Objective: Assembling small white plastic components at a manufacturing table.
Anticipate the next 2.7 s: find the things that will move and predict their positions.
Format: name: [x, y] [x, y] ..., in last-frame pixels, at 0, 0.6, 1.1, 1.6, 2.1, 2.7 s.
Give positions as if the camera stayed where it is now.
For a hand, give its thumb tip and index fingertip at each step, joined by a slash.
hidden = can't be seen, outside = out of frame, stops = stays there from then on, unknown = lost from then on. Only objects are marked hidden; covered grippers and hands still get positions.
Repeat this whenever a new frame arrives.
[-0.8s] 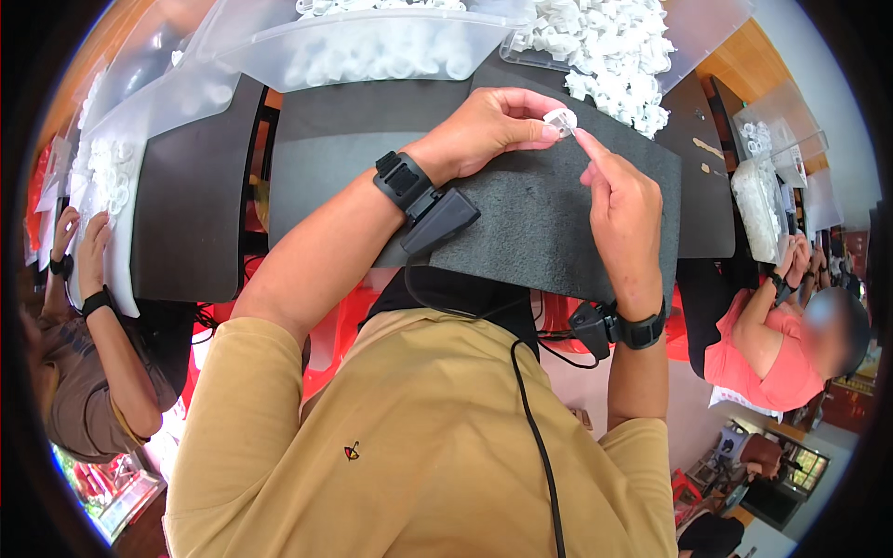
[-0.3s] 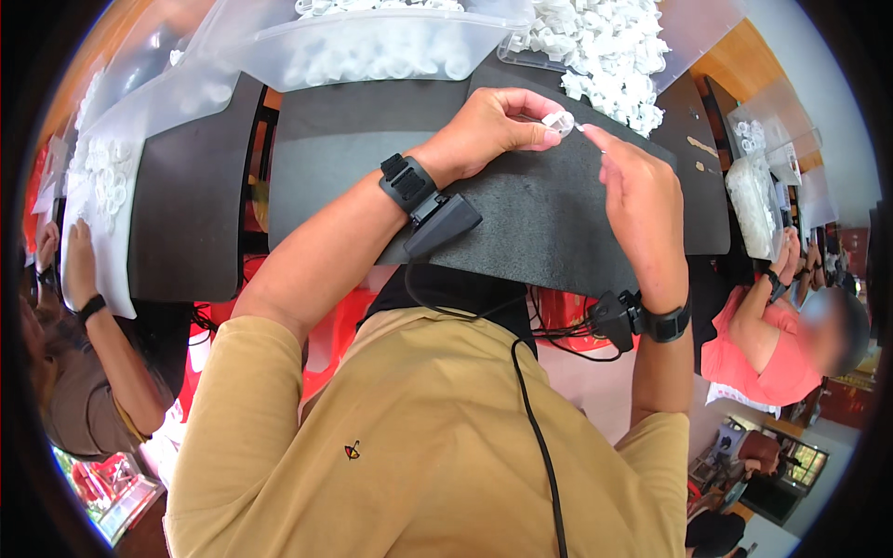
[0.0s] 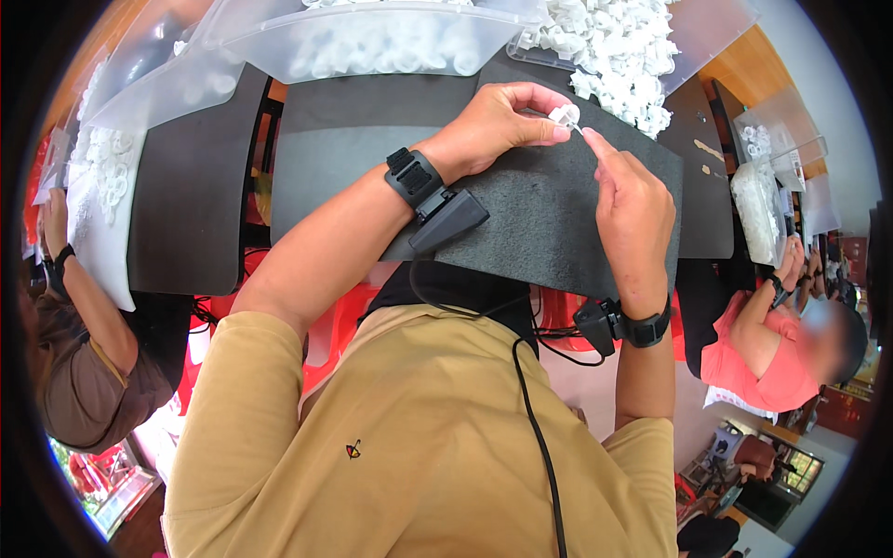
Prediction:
thin metal hand tool: [580, 131] [577, 130] [583, 126] [570, 126] [600, 124] [589, 138]
right hand: [609, 172]/[592, 136] [609, 169]/[590, 133] [617, 168]/[596, 132] [600, 162]/[580, 130] [588, 124]/[587, 98] [607, 159]/[594, 132]

